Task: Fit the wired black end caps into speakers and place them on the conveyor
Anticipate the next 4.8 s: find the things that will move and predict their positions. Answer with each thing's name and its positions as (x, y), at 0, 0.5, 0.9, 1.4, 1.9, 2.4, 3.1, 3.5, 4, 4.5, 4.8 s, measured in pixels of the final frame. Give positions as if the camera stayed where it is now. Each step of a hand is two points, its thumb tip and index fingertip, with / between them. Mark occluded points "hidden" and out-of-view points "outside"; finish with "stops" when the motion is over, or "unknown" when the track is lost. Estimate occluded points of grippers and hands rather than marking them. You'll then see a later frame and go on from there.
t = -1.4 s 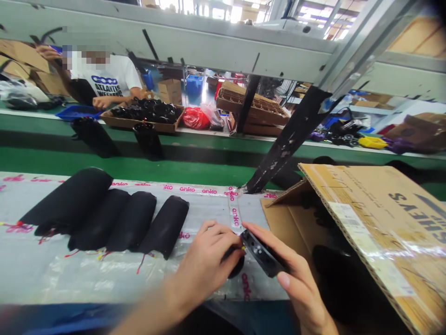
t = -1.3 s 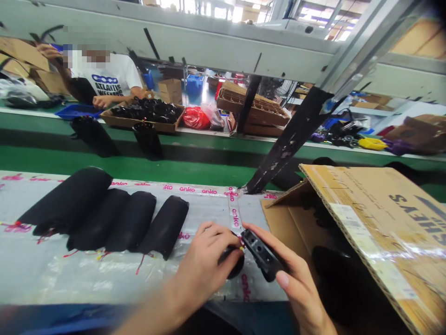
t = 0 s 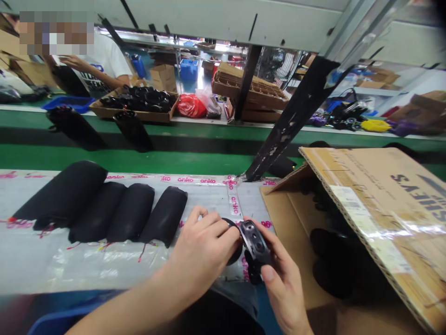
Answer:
black cylindrical fabric speaker: (229, 242) (226, 242) (225, 240) (228, 245) (223, 244) (219, 244) (218, 253) (219, 254) (216, 248) (220, 250) (219, 254)
black end cap with strap: (255, 246) (254, 242) (254, 242) (251, 246) (249, 248) (242, 255) (224, 248) (222, 244) (218, 237) (222, 238) (221, 244)
left hand: (238, 234)/(233, 243) (229, 240)/(239, 240) (230, 234)/(234, 243) (233, 239)/(237, 249) (238, 238)/(234, 243) (224, 240)/(227, 242) (202, 233)/(220, 216) (201, 232)/(219, 219) (195, 228)/(206, 224) (204, 230)/(220, 216) (208, 264)/(210, 217)
right hand: (261, 265)/(253, 226) (259, 256)/(253, 224) (263, 256)/(254, 225) (257, 264)/(252, 222) (265, 261)/(250, 221) (244, 281)/(244, 224) (206, 267)/(233, 228) (243, 249)/(241, 229) (233, 247)/(233, 234) (236, 239)/(235, 231) (236, 238)/(233, 228)

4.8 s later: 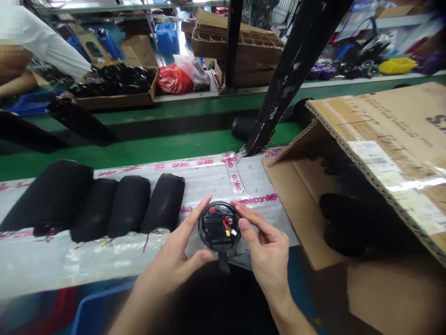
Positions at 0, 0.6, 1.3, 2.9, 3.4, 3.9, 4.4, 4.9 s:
black cylindrical fabric speaker: (219, 237) (221, 231) (220, 232) (137, 102) stops
black end cap with strap: (220, 227) (223, 221) (221, 225) (125, 81) stops
black cylindrical fabric speaker: (246, 128) (246, 128) (246, 128) (246, 128) (236, 102) (198, 206) (226, 211) (233, 225)
black end cap with strap: hidden hidden hidden hidden hidden (254, 213) (265, 214) (266, 201)
left hand: (210, 248)/(206, 200) (199, 209)/(219, 197) (195, 207)/(216, 193) (209, 122)/(207, 118) (235, 117)/(232, 110) (211, 237)/(203, 170) (233, 232)/(210, 194) (234, 221)/(253, 218)
right hand: (237, 218)/(233, 208) (238, 220)/(233, 211) (256, 211)/(245, 199) unknown

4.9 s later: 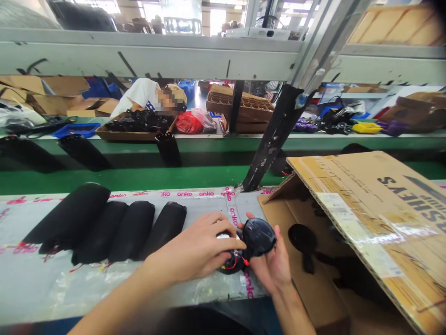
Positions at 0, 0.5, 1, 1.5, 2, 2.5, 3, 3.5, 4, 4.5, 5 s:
black cylindrical fabric speaker: (229, 253) (226, 251) (226, 252) (231, 255) (227, 256) (227, 254) (228, 254) (220, 259) (195, 263) (195, 269) (203, 267)
black end cap with strap: (259, 236) (255, 235) (256, 238) (260, 246) (249, 262) stops
left hand: (230, 253)/(247, 251) (227, 255)/(236, 249) (227, 244)/(231, 251) (238, 258)/(231, 251) (226, 250)/(226, 245) (225, 245)/(224, 250) (230, 252)/(218, 255) (219, 249)/(209, 253) (177, 284)/(176, 287) (186, 278)/(178, 295) (195, 275)/(181, 288)
right hand: (273, 222)/(249, 215) (272, 221)/(248, 215) (275, 229)/(251, 219) (276, 244)/(258, 224) (248, 273)/(244, 241) (229, 280)/(237, 229) (213, 281)/(225, 228) (200, 273)/(219, 230) (192, 275)/(197, 240) (191, 282)/(193, 249) (198, 280)/(206, 245)

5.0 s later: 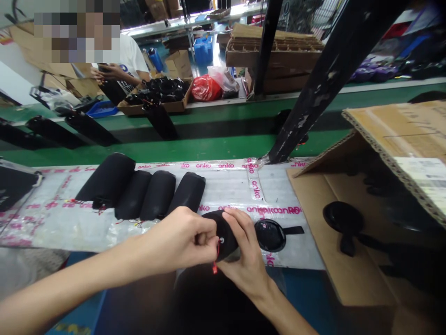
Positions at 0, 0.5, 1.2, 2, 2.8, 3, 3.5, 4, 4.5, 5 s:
black cylindrical fabric speaker: (220, 234) (246, 225) (246, 224) (251, 226) (248, 223) (247, 224) (243, 226) (246, 225) (243, 225) (242, 224)
black end cap with strap: (269, 235) (269, 235) (286, 230) (296, 246) (287, 235) (285, 234) (277, 241) (279, 236) (282, 235) (288, 235)
left hand: (211, 241)/(197, 250) (231, 222)/(234, 224) (254, 220)/(255, 223) (260, 222)/(257, 231) (262, 225)/(257, 227) (258, 221)/(258, 225) (251, 235)/(258, 233) (255, 241)/(260, 245) (249, 218)/(250, 221) (256, 222)/(256, 222)
right hand: (215, 244)/(223, 214) (230, 246)/(246, 200) (285, 237)/(288, 211) (293, 274)/(303, 220) (297, 263)/(286, 210) (291, 258)/(283, 208) (280, 267)/(272, 214) (278, 256)/(270, 206) (287, 253)/(279, 209) (302, 250)/(284, 211)

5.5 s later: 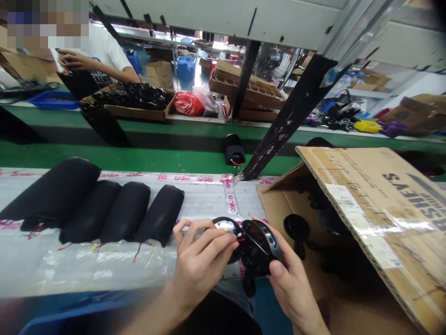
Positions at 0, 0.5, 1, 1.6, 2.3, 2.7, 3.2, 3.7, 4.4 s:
black cylindrical fabric speaker: (226, 238) (226, 239) (230, 242) (227, 241) (215, 241) (214, 237) (223, 242) (228, 244) (231, 244)
black end cap with strap: (261, 247) (261, 248) (258, 246) (253, 250) (238, 246) (236, 240) (228, 239) (231, 239) (232, 240)
left hand: (233, 236)/(237, 241) (232, 239)/(242, 245) (234, 236)/(240, 238) (237, 235)/(239, 237) (223, 240)/(231, 242) (223, 246)/(221, 225) (220, 226)/(229, 214) (228, 238)/(229, 243) (236, 230)/(236, 235)
right hand: (271, 256)/(258, 223) (268, 265)/(258, 224) (256, 263)/(253, 220) (252, 275)/(248, 224) (241, 272)/(240, 219) (227, 263)/(243, 220) (222, 267)/(237, 223) (224, 262)/(241, 222) (229, 263)/(238, 220)

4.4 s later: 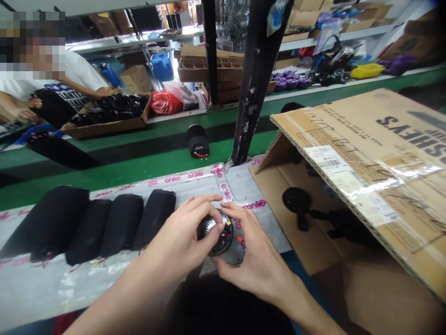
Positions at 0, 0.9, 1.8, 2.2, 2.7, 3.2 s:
left hand: (216, 221)/(216, 227) (189, 230)/(193, 214) (184, 214)/(206, 201) (185, 213)/(207, 206) (186, 219)/(207, 204) (187, 218)/(208, 203)
right hand: (220, 254)/(219, 210) (223, 231)/(222, 211) (220, 253)/(226, 214) (217, 249)/(223, 212) (225, 244)/(223, 209) (227, 227)/(227, 208)

